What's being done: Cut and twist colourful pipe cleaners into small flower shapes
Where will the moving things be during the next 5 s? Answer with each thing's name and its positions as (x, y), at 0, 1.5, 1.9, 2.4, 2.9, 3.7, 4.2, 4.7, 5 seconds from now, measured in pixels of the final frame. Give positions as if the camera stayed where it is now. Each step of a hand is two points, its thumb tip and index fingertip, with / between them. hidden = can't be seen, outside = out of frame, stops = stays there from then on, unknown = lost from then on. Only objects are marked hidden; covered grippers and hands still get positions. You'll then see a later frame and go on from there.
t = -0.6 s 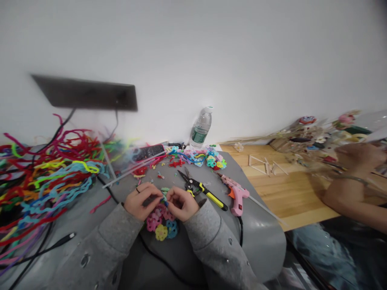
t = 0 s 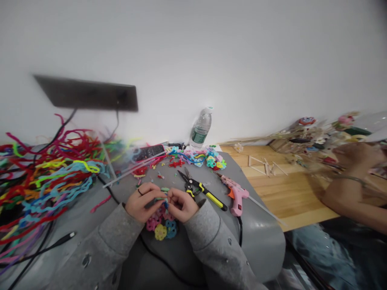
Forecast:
left hand: (161, 198)/(166, 196) (162, 200)/(162, 206) (162, 201)/(162, 203) (163, 206)/(162, 208) (163, 203)/(161, 206) (164, 203)/(162, 206) (167, 198)/(165, 203) (164, 203)/(169, 199) (163, 202)/(168, 200)
right hand: (164, 207)/(169, 205) (171, 195)/(173, 197) (170, 199)/(172, 200) (170, 199)/(171, 200) (170, 198)/(171, 199) (169, 199)/(170, 200) (169, 202)/(170, 202) stops

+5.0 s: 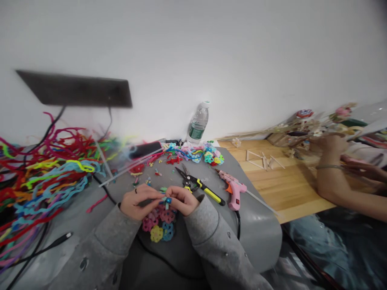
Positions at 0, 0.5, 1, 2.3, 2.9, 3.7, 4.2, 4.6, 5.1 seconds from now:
left hand: (160, 199)/(165, 198) (160, 197)/(163, 196) (158, 195)/(161, 194) (162, 199)/(161, 202) (166, 206)/(159, 210) (166, 209)/(157, 213) (166, 207)/(158, 213) (166, 207)/(157, 212) (162, 200)/(157, 206)
right hand: (167, 199)/(168, 201) (166, 201)/(167, 201) (167, 203)/(168, 198) (169, 200)/(169, 200) (170, 209)/(169, 203) (170, 207)/(163, 207) (170, 204)/(165, 202) (168, 204)/(166, 203) (168, 198)/(167, 198)

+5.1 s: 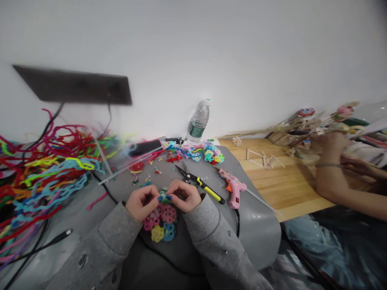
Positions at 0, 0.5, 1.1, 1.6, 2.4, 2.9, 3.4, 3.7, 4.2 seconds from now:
short pale blue-green pipe cleaner piece: (164, 197) (164, 197) (165, 194) (165, 194) (163, 193) (162, 193) (166, 189) (165, 181) (144, 172)
left hand: (162, 198)/(157, 204) (161, 196)/(158, 202) (163, 192)/(163, 195) (166, 193)/(162, 196) (160, 190)/(158, 193) unknown
right hand: (168, 196)/(167, 196) (166, 198)/(169, 198) (167, 197)/(169, 196) (165, 199)/(168, 195) (167, 197)/(167, 192) (166, 195)/(166, 189) (166, 191)/(168, 185) (163, 183)/(167, 179) (141, 172)/(147, 171)

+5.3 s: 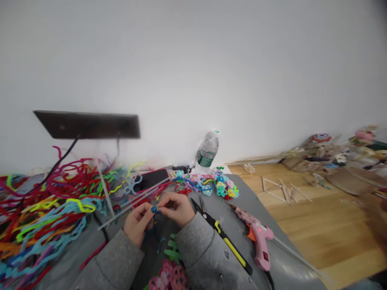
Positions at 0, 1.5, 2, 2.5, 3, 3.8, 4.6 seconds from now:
short pale blue-green pipe cleaner piece: (155, 210) (156, 211) (156, 212) (153, 217) (153, 220) (158, 212) (158, 212)
left hand: (155, 208)/(151, 217) (157, 210)/(154, 217) (158, 211)/(156, 211) (158, 210)/(154, 208) (159, 209)/(156, 207) (160, 212)/(155, 212) (158, 211)/(156, 210)

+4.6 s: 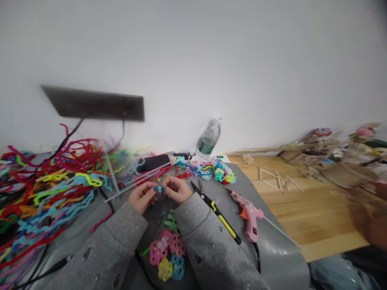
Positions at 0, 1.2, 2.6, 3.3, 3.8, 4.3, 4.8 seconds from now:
left hand: (160, 188)/(157, 188) (161, 191)/(158, 191) (164, 192)/(161, 193) (161, 192)/(158, 193) (138, 181)/(138, 180) (141, 181)/(144, 185) (147, 185)/(146, 179)
right hand: (159, 191)/(164, 189) (159, 191)/(162, 188) (162, 185)/(167, 185) (164, 186)/(167, 181) (166, 185)/(159, 178) (162, 190)/(150, 178) (168, 176)/(170, 170)

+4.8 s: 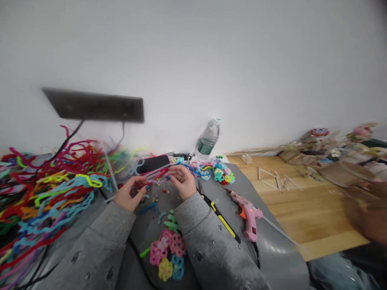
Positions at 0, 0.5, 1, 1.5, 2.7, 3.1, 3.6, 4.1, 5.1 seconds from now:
short lilac pipe cleaner piece: (156, 182) (157, 186) (158, 189) (159, 191) (161, 188) (165, 191) stops
left hand: (147, 186)/(146, 180) (151, 187)/(149, 186) (153, 188)/(151, 188) (155, 189)/(153, 189) (153, 187)/(152, 188) (158, 193)/(158, 197) (158, 195)/(158, 197) (156, 190)/(156, 190) (159, 195)/(157, 198)
right hand: (168, 177)/(170, 171) (166, 179)/(167, 176) (164, 181)/(161, 183) (164, 181)/(159, 186) (168, 180)/(165, 178) (168, 180)/(167, 179) (168, 180)/(167, 180) (168, 179)/(168, 179) (166, 186)/(163, 184)

